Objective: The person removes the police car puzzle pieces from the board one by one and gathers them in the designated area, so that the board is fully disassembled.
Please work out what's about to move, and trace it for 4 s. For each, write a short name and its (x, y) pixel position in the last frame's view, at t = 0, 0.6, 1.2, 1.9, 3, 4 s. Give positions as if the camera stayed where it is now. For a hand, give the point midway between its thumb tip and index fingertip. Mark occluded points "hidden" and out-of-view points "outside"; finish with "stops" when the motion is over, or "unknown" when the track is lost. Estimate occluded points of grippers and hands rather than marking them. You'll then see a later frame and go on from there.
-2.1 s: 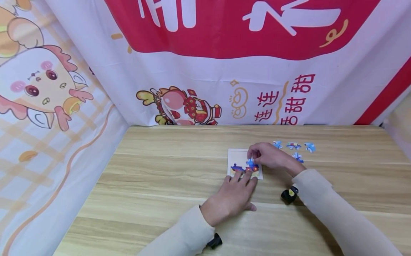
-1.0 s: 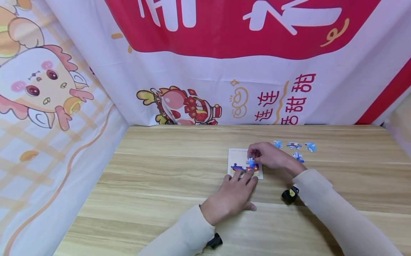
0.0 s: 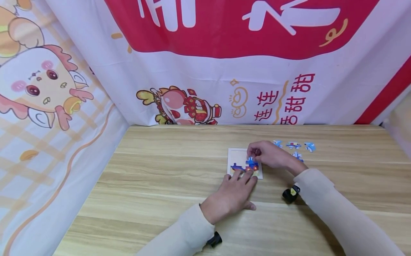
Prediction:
light and dark blue puzzle piece: (252, 162) (253, 161) (265, 158) (296, 155) (315, 159) (315, 159)
right hand: (248, 158) (249, 157) (261, 154) (291, 151) (309, 154) (309, 154)

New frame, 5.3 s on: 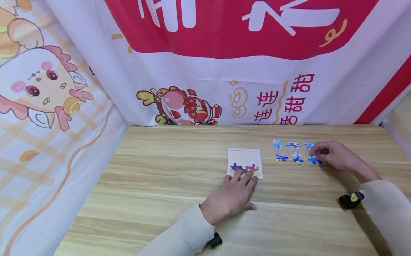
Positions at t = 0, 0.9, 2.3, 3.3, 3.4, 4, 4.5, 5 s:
right hand: (309, 155) (288, 150) (233, 161) (230, 163) stops

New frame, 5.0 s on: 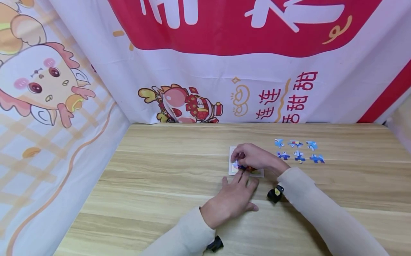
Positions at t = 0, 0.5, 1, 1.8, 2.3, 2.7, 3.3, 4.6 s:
dark blue and yellow corner puzzle piece: (236, 166) (236, 166) (237, 164) (245, 160) (262, 159) (277, 161) (285, 168) (285, 170)
right hand: (232, 163) (233, 164) (234, 161) (241, 156) (259, 154) (273, 156) (279, 161) (280, 163)

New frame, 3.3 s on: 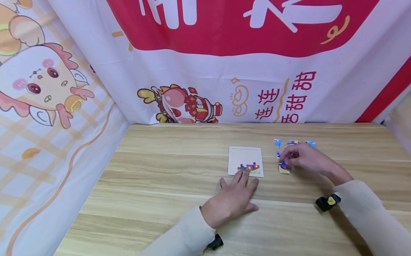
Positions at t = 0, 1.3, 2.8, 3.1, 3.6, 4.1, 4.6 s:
right hand: (278, 160) (279, 163) (277, 162) (267, 160) (249, 159) (239, 163) (238, 163)

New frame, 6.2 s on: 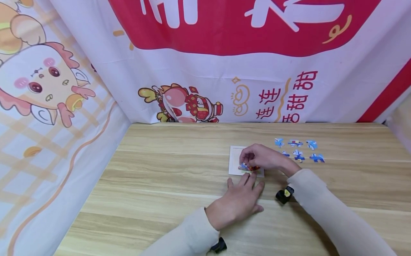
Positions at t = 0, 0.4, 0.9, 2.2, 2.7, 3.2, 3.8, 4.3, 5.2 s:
blue and red edge puzzle piece: (246, 168) (246, 168) (246, 168) (278, 161) (294, 165) (301, 169) stops
right hand: (242, 165) (242, 164) (242, 164) (273, 157) (290, 160) (296, 164) (297, 165) (297, 165) (289, 162)

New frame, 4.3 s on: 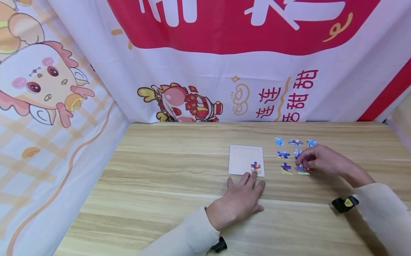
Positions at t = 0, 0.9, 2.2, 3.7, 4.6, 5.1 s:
purple, red and yellow corner puzzle piece: (256, 167) (256, 167) (256, 168) (256, 167) (256, 167) (269, 164)
right hand: (297, 164) (289, 162) (250, 162) (251, 164) (250, 164) (264, 160)

